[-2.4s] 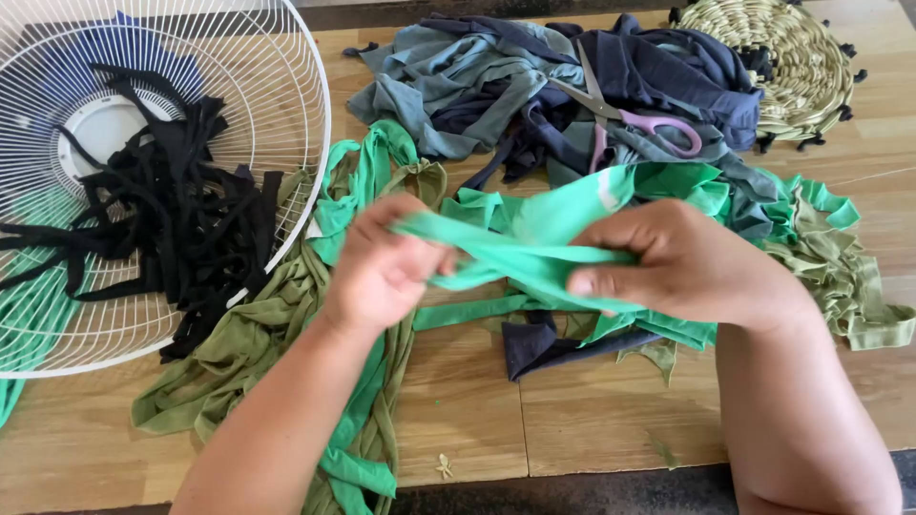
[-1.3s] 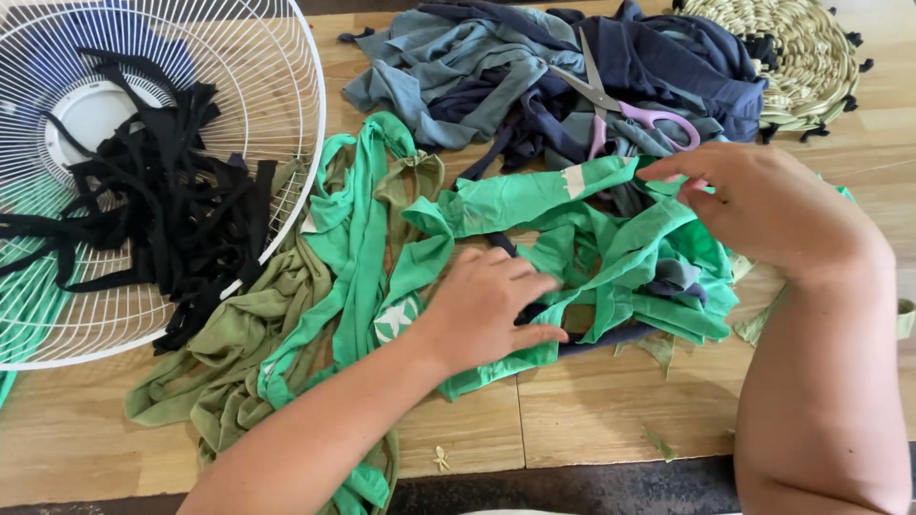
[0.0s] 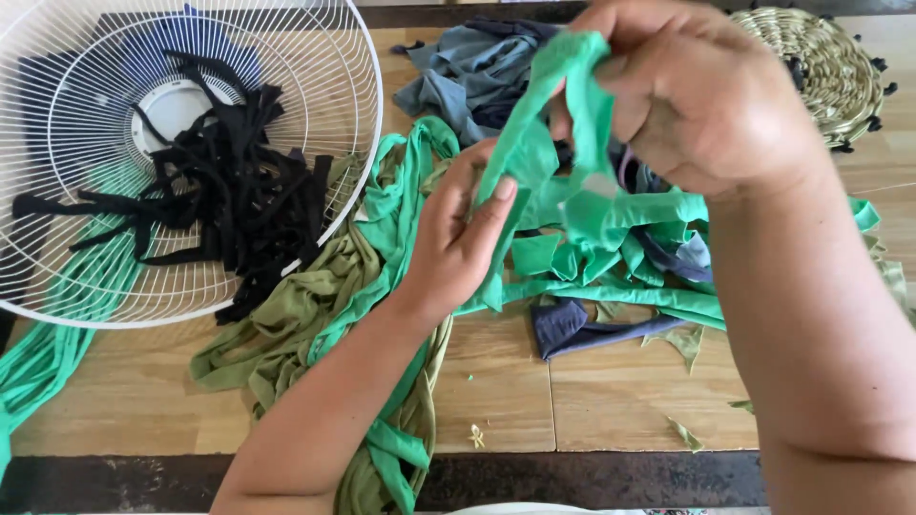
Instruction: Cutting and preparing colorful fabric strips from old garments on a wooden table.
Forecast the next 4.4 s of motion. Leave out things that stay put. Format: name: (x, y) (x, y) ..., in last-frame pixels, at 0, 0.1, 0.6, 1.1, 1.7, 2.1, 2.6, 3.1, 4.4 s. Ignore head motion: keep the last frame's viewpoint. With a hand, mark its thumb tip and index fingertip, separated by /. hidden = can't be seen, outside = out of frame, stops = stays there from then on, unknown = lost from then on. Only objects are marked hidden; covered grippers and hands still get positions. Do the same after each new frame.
purple-handled scissors: (634, 102) (634, 102) (634, 102) (634, 102) (629, 116) (630, 123) (632, 126) (684, 64) (604, 141)
bright green fabric strip: (551, 143) (543, 163) (529, 214) (538, 214) (524, 209) (516, 214) (493, 231) (503, 221) (538, 245)
left hand: (512, 186)/(522, 154) (537, 204)/(510, 129) (506, 173)/(506, 159) (506, 174)/(514, 172) (490, 178)/(504, 174) (482, 188)/(493, 179) (425, 177)/(446, 156) (468, 177)/(475, 143) (536, 231)/(526, 162)
right hand: (620, 80)/(565, 54) (602, 102)/(551, 79) (548, 139)/(534, 174) (570, 164)/(558, 190) (660, 129)/(646, 124) (653, 175)/(660, 168) (675, 161)/(682, 154) (735, 78)/(684, 95) (560, 225)/(574, 201)

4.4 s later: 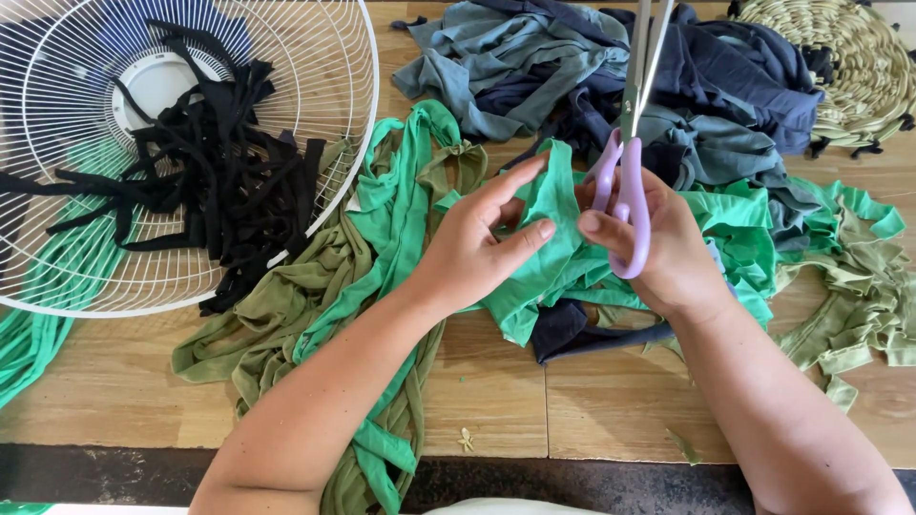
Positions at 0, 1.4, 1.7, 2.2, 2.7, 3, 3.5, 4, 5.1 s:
purple-handled scissors: (630, 132) (712, 114) (709, 123) (627, 143) (668, 134) (715, 155) (694, 154) (737, 144) (622, 146)
bright green fabric strip: (551, 243) (573, 259) (577, 276) (535, 262) (560, 263) (571, 270) (565, 274) (581, 268) (537, 257)
left hand: (550, 229)/(541, 152) (585, 284)/(583, 222) (583, 252)/(583, 222) (526, 202)/(528, 182) (539, 242)/(549, 218) (571, 261)/(560, 202) (563, 237)/(557, 204) (581, 293)/(575, 267) (561, 227)/(539, 205)
right hand: (576, 223)/(592, 195) (609, 213)/(631, 164) (612, 230)/(627, 172) (567, 231)/(584, 194) (589, 225)/(611, 177) (621, 238)/(637, 193) (591, 236)/(622, 175) (616, 207)/(652, 174) (555, 220)/(580, 197)

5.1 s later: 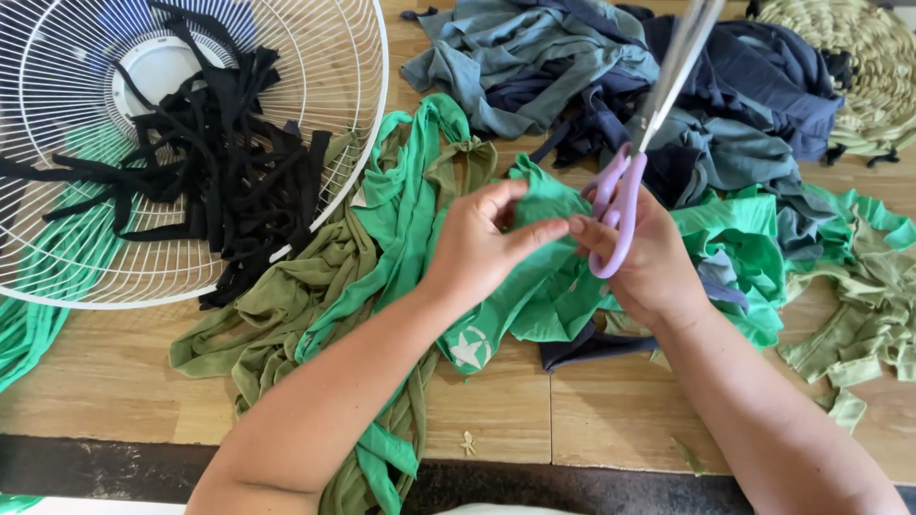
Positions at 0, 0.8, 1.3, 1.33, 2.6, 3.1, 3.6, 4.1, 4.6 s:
purple-handled scissors: (637, 147) (685, 144) (597, 210) (596, 220) (591, 250) (591, 257) (594, 266) (594, 264) (587, 280)
bright green fabric strip: (544, 257) (566, 256) (501, 190) (499, 188) (543, 181) (538, 170) (533, 189) (526, 195) (515, 213)
left hand: (570, 229)/(548, 205) (577, 256)/(562, 238) (503, 158)/(510, 147) (503, 154)/(509, 141) (557, 156)/(555, 118) (532, 125)/(527, 170) (542, 145)/(552, 138) (530, 137)/(547, 162) (517, 207)/(534, 139)
right hand: (564, 221)/(589, 199) (584, 215)/(618, 194) (614, 255)/(576, 271) (613, 265)/(577, 276) (593, 309)/(572, 293) (587, 309)/(586, 310) (601, 315)/(590, 321) (595, 312)/(597, 319) (591, 335)/(606, 334)

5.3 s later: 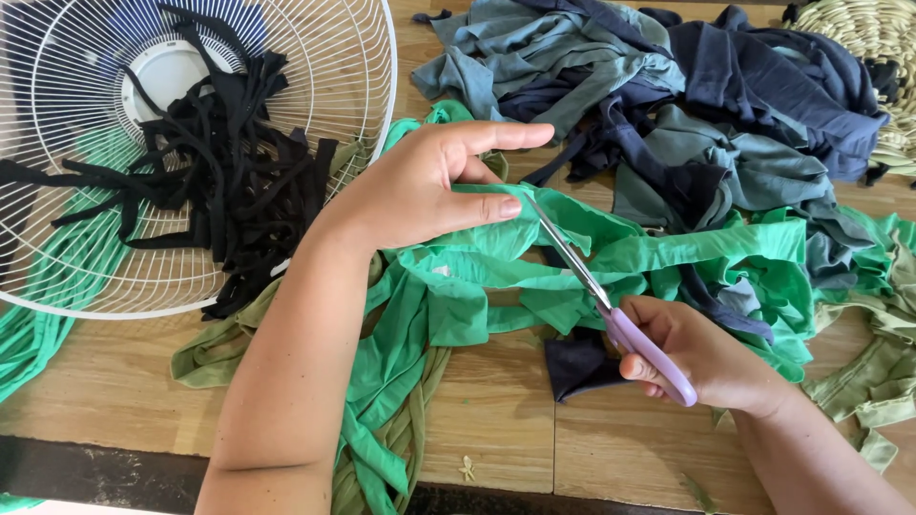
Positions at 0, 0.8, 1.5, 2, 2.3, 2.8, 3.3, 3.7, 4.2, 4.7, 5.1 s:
purple-handled scissors: (607, 309) (605, 313) (607, 319) (602, 317) (619, 280) (704, 137) (714, 164) (789, 125) (529, 159) (679, 45) (624, 126)
bright green fabric strip: (508, 243) (510, 258) (506, 273) (508, 280) (512, 263) (548, 242) (438, 211) (396, 222) (387, 220) (496, 195) (506, 210)
left hand: (505, 216)/(541, 133) (505, 241)/(548, 122) (513, 256)/(553, 123) (519, 265)/(549, 122) (530, 244)/(541, 107) (584, 182)/(560, 73) (259, 62)/(167, 2) (11, 92)/outside (47, 79)/outside (485, 149)/(462, 41) (535, 155)/(536, 148)
right hand: (614, 370)/(621, 350) (618, 371)/(620, 351) (618, 374)/(624, 354) (608, 373)/(628, 360) (619, 341)/(614, 324) (606, 222)/(640, 174) (672, 251)/(691, 201) (723, 214)/(763, 168) (526, 237)/(545, 213) (585, 122)/(602, 85) (561, 233)/(568, 175)

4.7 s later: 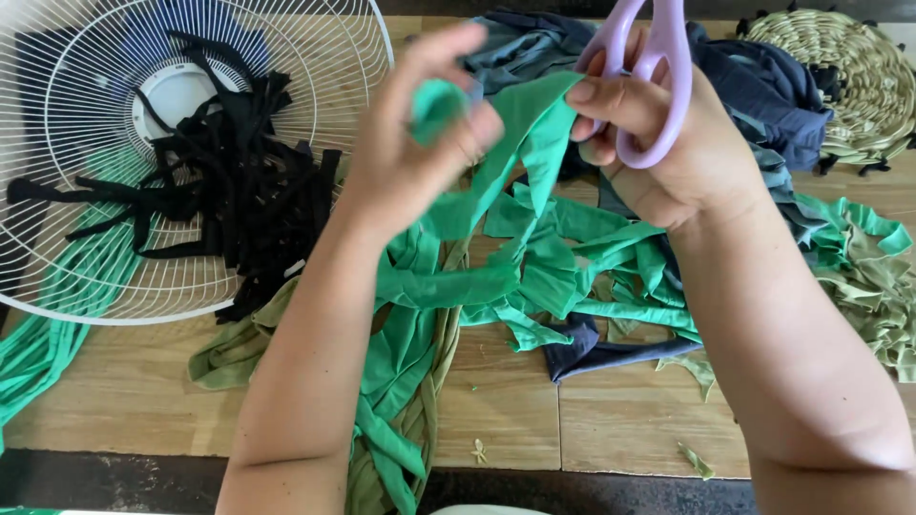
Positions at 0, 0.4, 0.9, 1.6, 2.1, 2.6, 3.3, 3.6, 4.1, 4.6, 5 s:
purple-handled scissors: (655, 29) (611, 109) (635, 141) (661, 135) (663, 113) (684, 118) (670, 131) (756, 97) (751, 83) (707, 104) (722, 100)
bright green fabric strip: (508, 164) (516, 179) (500, 173) (560, 248) (554, 237) (568, 230) (564, 242) (589, 206) (600, 210) (587, 222) (590, 219)
left hand: (501, 120)/(476, 33) (541, 128)/(539, 124) (498, 98)/(487, 105) (594, 234)/(574, 204) (567, 204)/(567, 202) (582, 211)/(572, 194) (582, 200)/(575, 199) (557, 225)/(560, 222) (581, 214)/(576, 178) (581, 190)/(577, 197) (588, 183)/(589, 183)
right hand: (583, 96)/(594, 67) (562, 204)/(564, 156) (566, 219)/(578, 191) (591, 196)/(616, 177) (601, 188)/(624, 159) (605, 188)/(618, 167) (596, 205)/(624, 168) (656, 157)/(673, 146) (664, 152)/(678, 142) (636, 186)/(657, 154) (640, 176)/(649, 157)

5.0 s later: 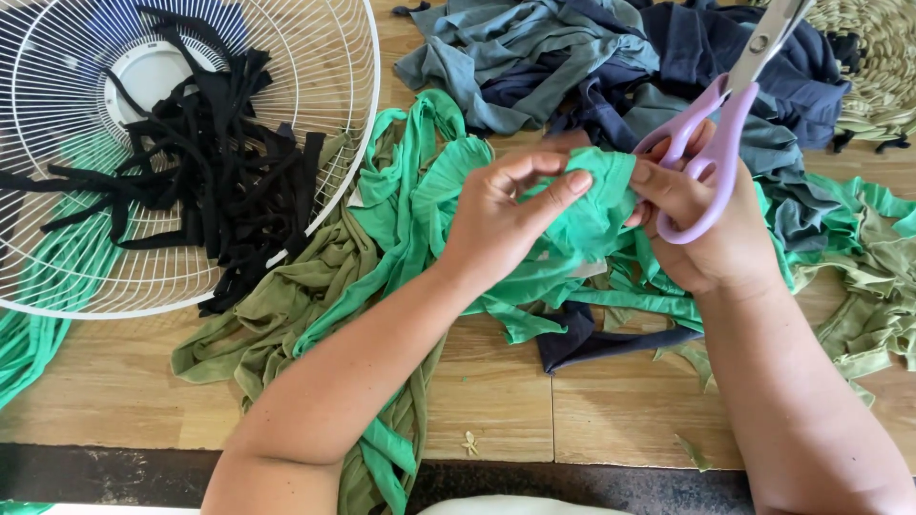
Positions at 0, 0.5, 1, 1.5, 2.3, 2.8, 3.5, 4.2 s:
purple-handled scissors: (737, 84) (758, 84) (621, 193) (592, 243) (601, 262) (605, 264) (615, 260) (683, 211)
bright green fabric strip: (587, 217) (579, 210) (507, 173) (493, 148) (486, 171) (506, 181) (520, 197) (550, 236)
left hand: (584, 180)/(585, 178) (575, 185)/(579, 150) (506, 144)/(479, 72) (504, 116)/(482, 59) (481, 116)/(484, 104) (500, 128)/(508, 102) (531, 172)/(526, 127) (570, 205)/(556, 141)
right hand: (642, 170)/(652, 148) (644, 168)/(662, 140) (627, 262)/(601, 247) (601, 293)/(583, 290) (629, 324)/(601, 315) (636, 322)/(601, 311) (659, 314)/(618, 322) (633, 291)/(626, 263)

